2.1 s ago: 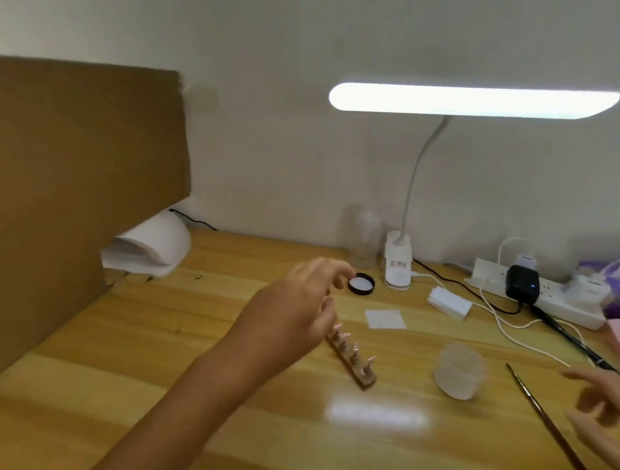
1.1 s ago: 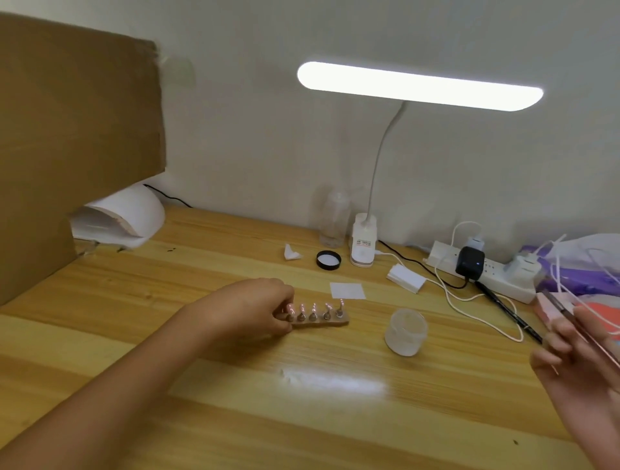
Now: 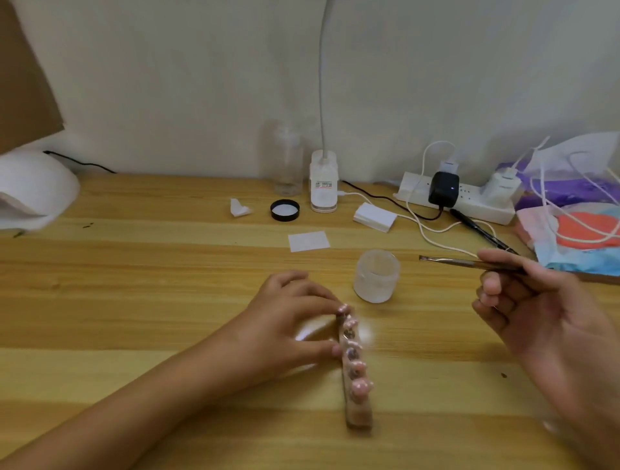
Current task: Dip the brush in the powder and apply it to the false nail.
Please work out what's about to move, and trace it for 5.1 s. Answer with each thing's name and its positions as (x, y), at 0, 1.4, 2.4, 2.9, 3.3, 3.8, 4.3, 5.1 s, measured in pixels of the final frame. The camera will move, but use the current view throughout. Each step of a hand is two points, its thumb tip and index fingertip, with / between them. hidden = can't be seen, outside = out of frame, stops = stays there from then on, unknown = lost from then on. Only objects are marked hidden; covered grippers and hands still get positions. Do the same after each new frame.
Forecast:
brown-handled nail brush: (513, 269) (537, 288) (418, 312) (472, 314) (486, 312) (496, 298) (461, 318) (504, 277)
small frosted jar: (376, 276) (376, 280) (373, 290) (366, 282) stops
pink polka-dot false nail on metal peg: (345, 311) (358, 257) (356, 281) (345, 273) (347, 274) (351, 277) (352, 277) (403, 325)
left hand: (348, 346)/(357, 302) (361, 268)/(375, 272) (347, 290)/(356, 300) (341, 285)/(341, 293) (344, 288)/(346, 294) (348, 290)/(351, 295) (352, 286)/(354, 296) (396, 345)/(394, 336)
right hand: (520, 262)/(480, 255) (516, 285)/(508, 265) (428, 316)/(393, 298) (475, 315)/(438, 299) (484, 303)/(449, 287) (498, 293)/(464, 281) (468, 318)/(432, 299) (527, 275)/(505, 275)

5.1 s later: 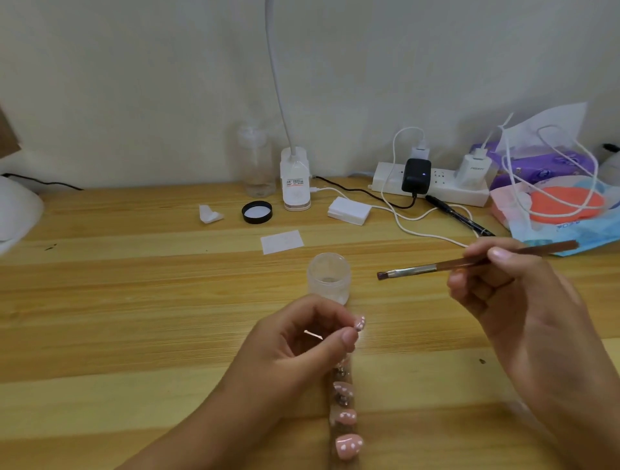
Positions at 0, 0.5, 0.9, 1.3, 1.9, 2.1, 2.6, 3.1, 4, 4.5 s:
brown-handled nail brush: (479, 260) (454, 276) (444, 282) (446, 281) (448, 280) (455, 276) (488, 261) (455, 270) (457, 270) (459, 274)
pink polka-dot false nail on metal peg: (358, 323) (346, 311) (350, 316) (351, 317) (352, 316) (352, 316) (350, 313) (355, 325) (356, 329) (349, 323)
left hand: (361, 342)/(359, 333) (353, 331)/(355, 322) (354, 332)/(357, 327) (353, 335)/(360, 329) (353, 333)/(357, 328) (353, 334)/(357, 330) (352, 329)/(356, 321) (362, 337)/(359, 331) (362, 344)/(360, 333) (364, 342)/(355, 329)
right hand: (491, 256)/(467, 258) (465, 269)/(439, 268) (453, 273)/(433, 278) (455, 272)/(433, 277) (457, 270)/(436, 277) (465, 268)/(443, 275) (481, 257)/(452, 255) (459, 267)/(446, 264) (450, 267)/(452, 263) (445, 274)/(445, 265)

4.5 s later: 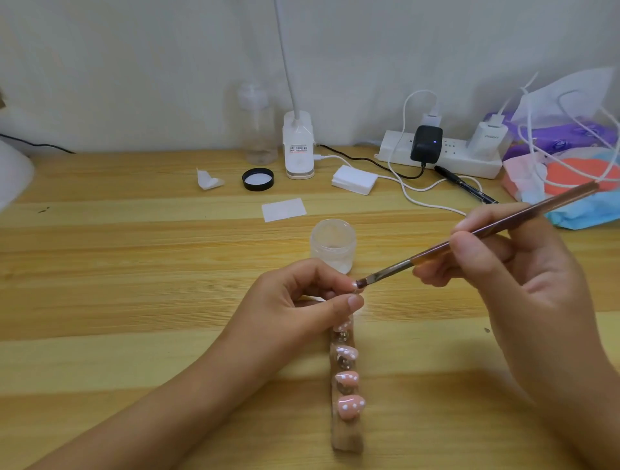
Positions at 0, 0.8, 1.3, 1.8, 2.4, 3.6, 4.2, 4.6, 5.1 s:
brown-handled nail brush: (477, 235) (490, 238) (503, 231) (457, 250) (437, 256) (459, 241) (464, 237) (464, 241) (472, 239)
small frosted jar: (333, 244) (333, 244) (333, 244) (339, 242) (348, 245) (333, 243) stops
pink polka-dot false nail on metal peg: (356, 287) (356, 286) (324, 251) (316, 244) (316, 244) (347, 278) (349, 276) (352, 281) (348, 275)
left hand: (370, 306)/(362, 294) (363, 305)/(359, 296) (332, 269)/(320, 265) (331, 256)/(323, 255) (329, 252)/(327, 252) (359, 293)/(349, 290) (358, 295)/(348, 288) (360, 296)/(357, 282) (356, 293)/(354, 283)
right hand: (461, 235)/(462, 226) (468, 244)/(469, 230) (474, 236)/(478, 220) (454, 253)/(425, 233) (434, 259)/(403, 246) (484, 227)/(446, 233) (486, 219)/(452, 230) (487, 224)/(452, 236) (487, 216)/(455, 228)

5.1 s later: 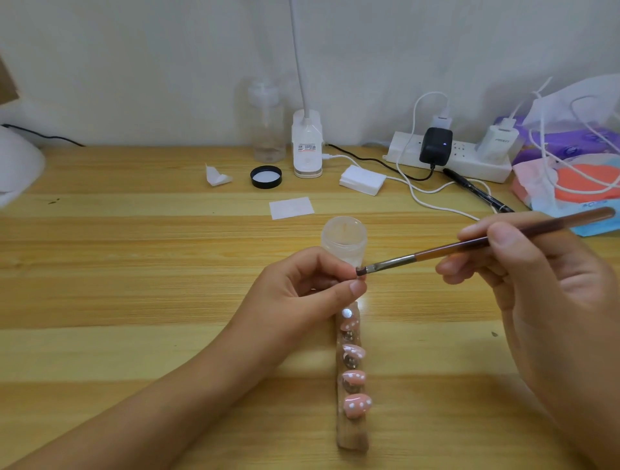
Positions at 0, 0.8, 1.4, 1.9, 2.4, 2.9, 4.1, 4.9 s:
brown-handled nail brush: (484, 241) (478, 240) (482, 237) (497, 237) (497, 237) (496, 237) (512, 227) (431, 277)
pink polka-dot false nail on metal peg: (357, 274) (360, 281) (358, 280) (337, 248) (344, 295) (356, 299) stops
pink polka-dot false nail on metal peg: (350, 329) (350, 329) (350, 329) (350, 329) (350, 329) (350, 329) (316, 238) (318, 236)
left hand: (365, 292)/(363, 282) (364, 296)/(360, 284) (362, 294)/(361, 285) (346, 269)/(338, 253) (355, 309)/(348, 292) (352, 336)/(354, 323) (330, 258)/(322, 262) (323, 246)/(324, 254)
right hand: (501, 219)/(468, 230) (509, 221)/(467, 232) (515, 214)/(469, 226) (517, 217)/(487, 236) (519, 218)/(484, 234) (513, 213)/(479, 230) (518, 223)/(484, 216) (422, 282)/(395, 272)

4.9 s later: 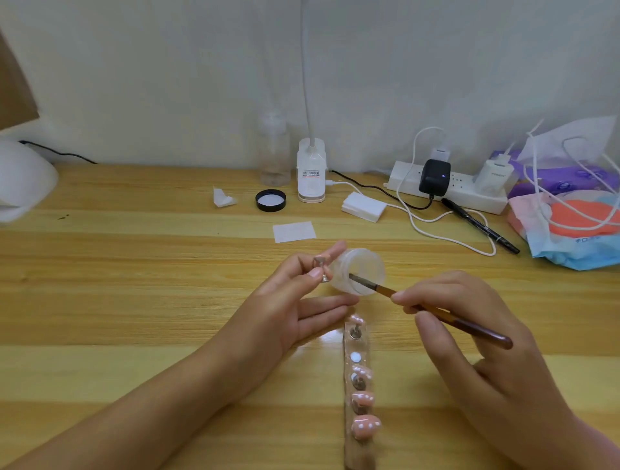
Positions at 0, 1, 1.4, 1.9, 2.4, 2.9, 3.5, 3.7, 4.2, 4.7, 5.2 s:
brown-handled nail brush: (429, 309) (506, 268) (485, 264) (474, 270) (479, 275) (495, 264) (482, 281) (495, 280) (488, 284) (496, 278) (498, 275)
small frosted jar: (357, 271) (345, 269) stops
pink polka-dot false nail on metal peg: (322, 265) (312, 261) (332, 273) (361, 297) (361, 300) (363, 296) (370, 310) stops
left hand: (325, 274)/(326, 281) (317, 266)/(325, 271) (349, 287)/(346, 282) (358, 313)/(364, 304) (358, 317)/(360, 311) (357, 310)/(364, 301) (365, 321)/(373, 315) (366, 322)/(374, 317) (364, 326)/(374, 320) (369, 326)/(376, 323) (365, 321)/(372, 316)
right hand: (421, 313)/(395, 303) (503, 271)/(476, 259) (500, 254)/(482, 260) (487, 271)/(471, 267) (484, 275)/(467, 269) (496, 263)/(485, 253) (482, 274)/(465, 276) (488, 273)/(474, 278) (493, 273)/(471, 277) (503, 265)/(482, 267) (505, 260)/(488, 266)

